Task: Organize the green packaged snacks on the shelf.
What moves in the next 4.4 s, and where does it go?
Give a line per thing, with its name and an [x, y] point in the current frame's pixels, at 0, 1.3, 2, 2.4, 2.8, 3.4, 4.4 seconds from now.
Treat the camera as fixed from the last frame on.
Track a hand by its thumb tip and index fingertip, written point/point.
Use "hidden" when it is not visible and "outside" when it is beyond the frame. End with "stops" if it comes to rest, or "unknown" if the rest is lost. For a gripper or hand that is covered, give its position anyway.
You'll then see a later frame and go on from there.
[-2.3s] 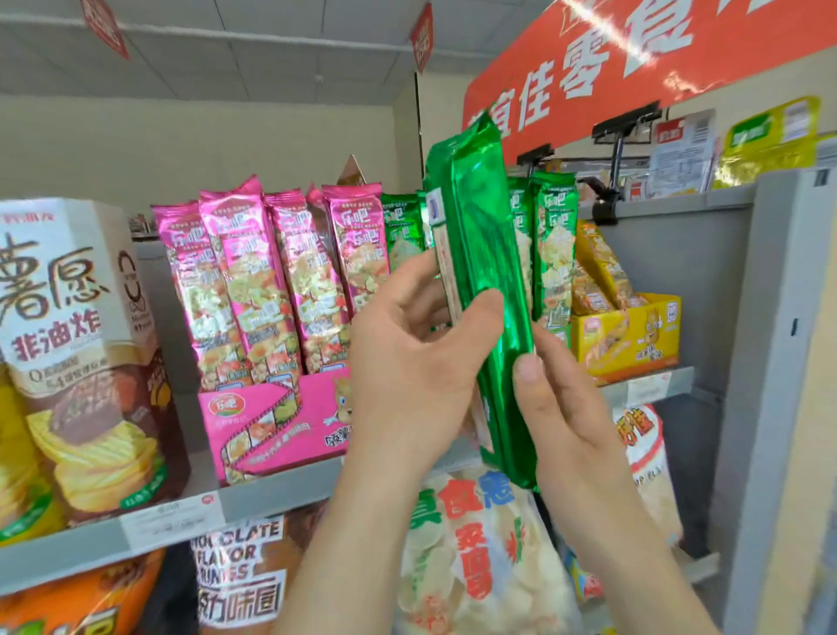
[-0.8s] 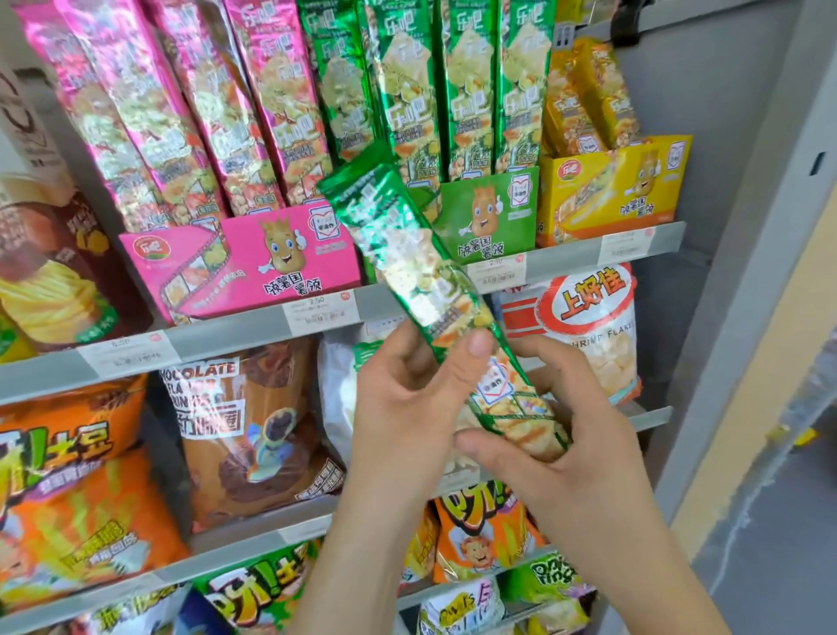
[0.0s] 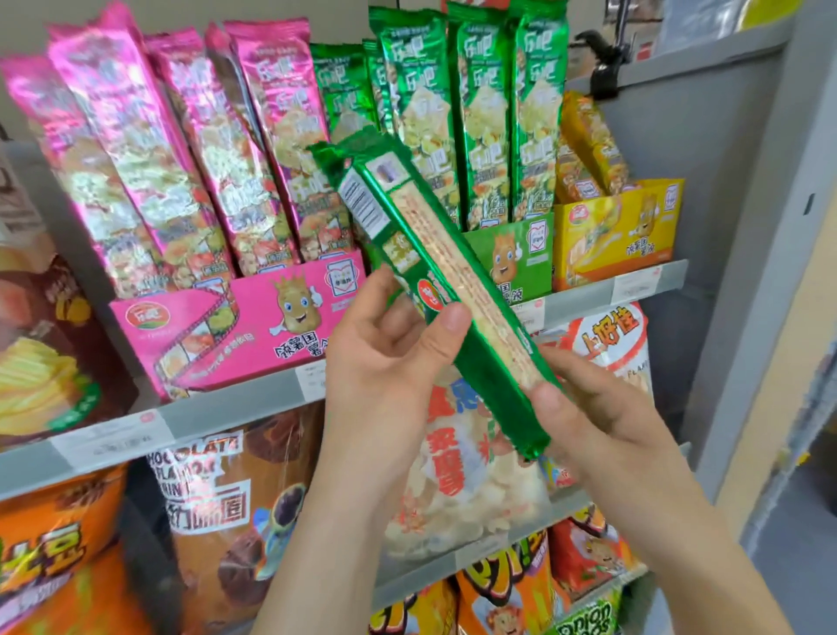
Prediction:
green snack packet: [438, 295] outside [386, 140] [396, 172] [415, 172] [427, 166] hidden
green snack packet: [345, 94] [345, 94] [345, 94] [345, 94] [357, 150] [373, 152] [400, 163]
left hand: [465, 312]/[448, 266] outside [404, 26]/outside [417, 33]/[410, 28] [355, 44]/[390, 23] [384, 102]/[388, 36] outside
right hand: [529, 379]/[510, 347] [434, 239]/[426, 198] [430, 74]/[394, 9] [408, 50]/[379, 4] [413, 49]/[405, 34] [408, 36]/[415, 31] [464, 195]/[444, 153]

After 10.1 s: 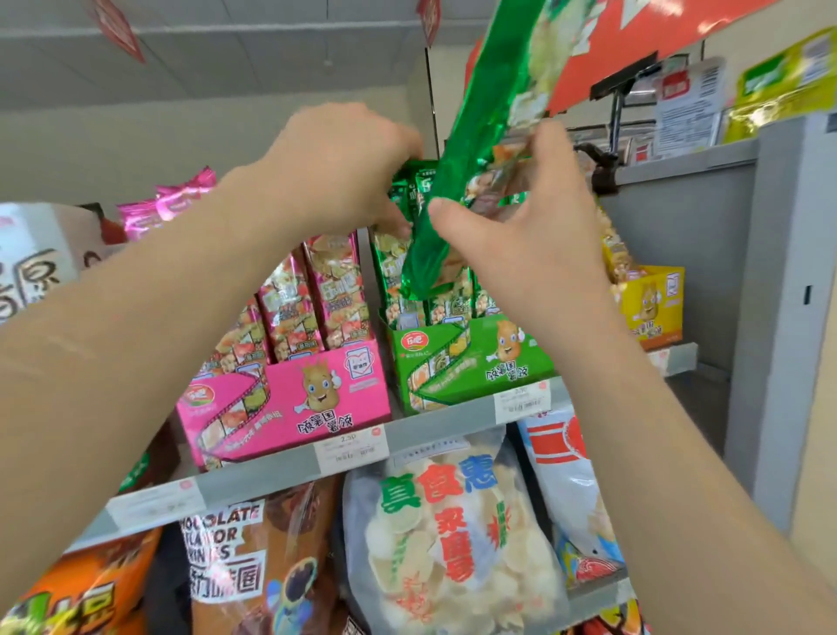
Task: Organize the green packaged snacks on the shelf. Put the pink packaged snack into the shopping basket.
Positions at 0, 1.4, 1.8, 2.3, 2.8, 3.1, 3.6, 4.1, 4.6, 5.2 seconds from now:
green snack packet: [396, 275] [396, 275] [415, 273] [430, 271] [418, 267] [415, 268] [430, 264] stops
green snack packet: [490, 124] [343, 68] [285, 10] [384, 181] [377, 244] stops
pink snack packet: [340, 288] [340, 288] [340, 288] [340, 288] [340, 288] [340, 288] [340, 288] [339, 275] [298, 190] [375, 250]
left hand: [407, 221]/[396, 162] outside outside [412, 128]/[387, 70] [406, 173]/[383, 169] [384, 164]/[366, 189] [365, 173]/[387, 181] [359, 207]/[314, 207] [302, 87]/[284, 69] [309, 61]/[322, 111]
right hand: [434, 201]/[485, 160] [366, 94]/[383, 95] [373, 209]/[390, 153] [414, 207]/[414, 168] [394, 215]/[397, 155] [407, 217]/[396, 143] [444, 326]/[462, 298] [432, 343]/[438, 318] [320, 318]/[344, 252] [420, 361]/[394, 319]

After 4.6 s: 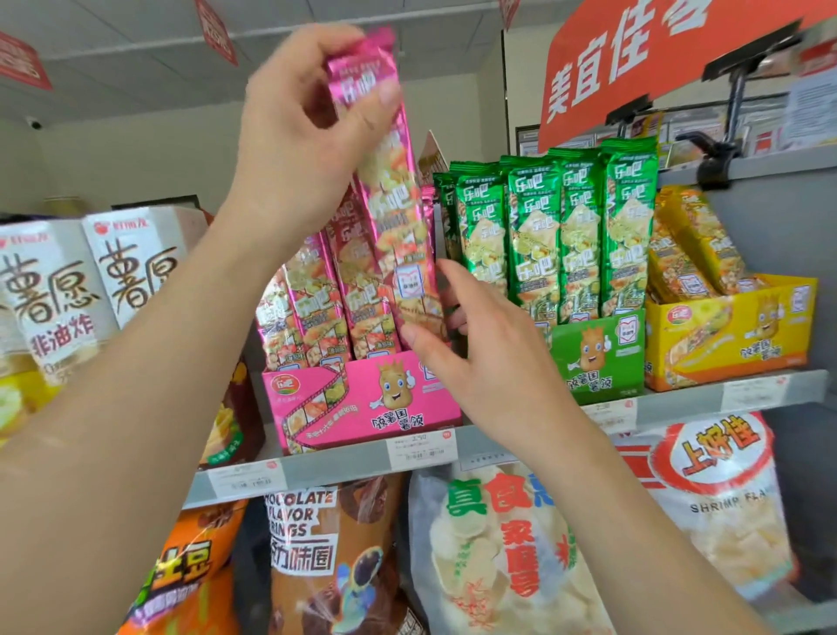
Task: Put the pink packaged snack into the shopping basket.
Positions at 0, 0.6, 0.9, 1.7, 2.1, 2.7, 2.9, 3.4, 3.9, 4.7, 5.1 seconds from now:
pink snack packet: [392, 196] [466, 269] [533, 411] [671, 553] [536, 532] [527, 522] [549, 507] [517, 451] [552, 475] [565, 543] [535, 448]
left hand: [398, 90]/[381, 73] [413, 66]/[423, 117] [450, 180]/[474, 207] [698, 517]/[651, 480] [600, 560]/[561, 503] [541, 538]/[512, 457] [617, 618]/[568, 480] [590, 519]/[550, 433] [635, 528]/[577, 444] [527, 353]/[570, 396] [503, 308]/[536, 325]
right hand: [399, 320]/[425, 254] [509, 377]/[485, 333] [590, 517]/[524, 449] outside outside/[599, 596] outside outside outside/[594, 560] outside/[628, 525] [527, 577]/[565, 481] [500, 441]/[498, 368]

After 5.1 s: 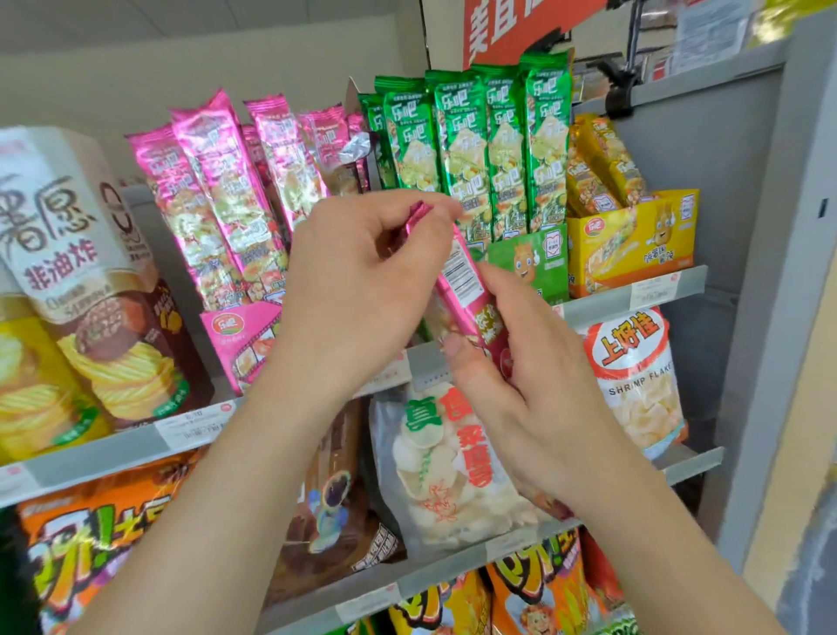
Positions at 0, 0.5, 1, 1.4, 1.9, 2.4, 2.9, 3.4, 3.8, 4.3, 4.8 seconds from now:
pink snack packet: [477, 321] [471, 174] [449, 86] [389, 108] [366, 154] [374, 226] [353, 202] stops
torn pink snack packet: [290, 164] [290, 164] [290, 164] [301, 218] [287, 211] [291, 200] [222, 70] [366, 279] [414, 340] [451, 418] [561, 530]
left hand: [440, 208]/[471, 224] outside [337, 140]/[320, 124] [317, 126]/[316, 128] [297, 128]/[315, 146] [310, 171]/[316, 141] outside [265, 191]/[284, 188] [328, 240]/[339, 259] [372, 410]/[377, 360] [487, 552]/[478, 510]
right hand: [448, 336]/[440, 273] [413, 37]/[410, 36] outside [364, 6]/outside [326, 51]/outside [349, 159]/[334, 95] [360, 120]/[331, 37] [414, 360]/[395, 277] [445, 427]/[441, 337] [526, 458]/[495, 385] [706, 533]/[681, 490]

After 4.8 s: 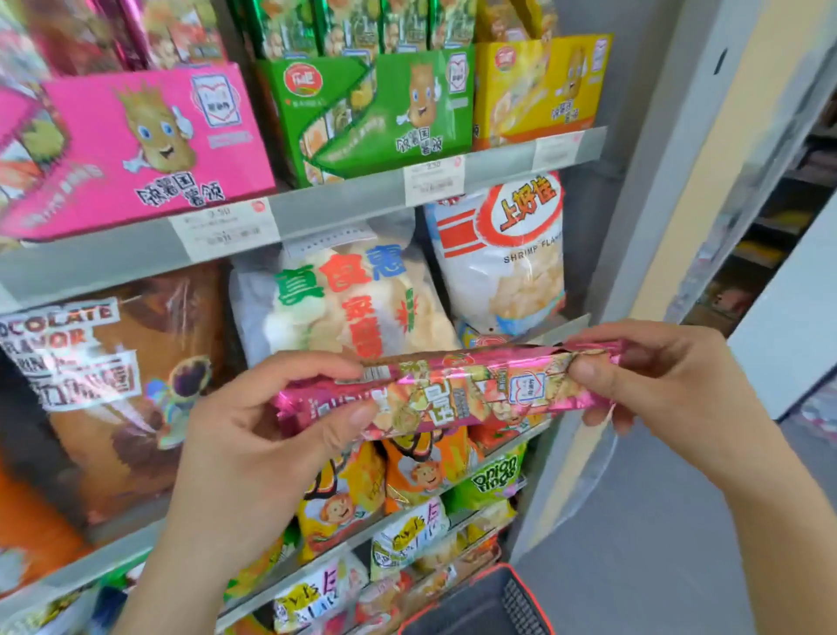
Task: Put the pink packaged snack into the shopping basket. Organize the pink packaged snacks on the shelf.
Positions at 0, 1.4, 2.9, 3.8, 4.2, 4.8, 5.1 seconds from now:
pink snack packet: [177, 29] [177, 29] [177, 29] [177, 29] [177, 29] outside outside
torn pink snack packet: [451, 390] outside outside hidden hidden hidden hidden
left hand: [373, 418]/[363, 376] outside outside [82, 298]/[127, 258] [49, 91]/[83, 40] outside outside
right hand: [584, 373]/[565, 340] outside/[537, 628] [569, 614]/[552, 604] [482, 243]/[448, 212] [279, 100]/[253, 26] outside outside

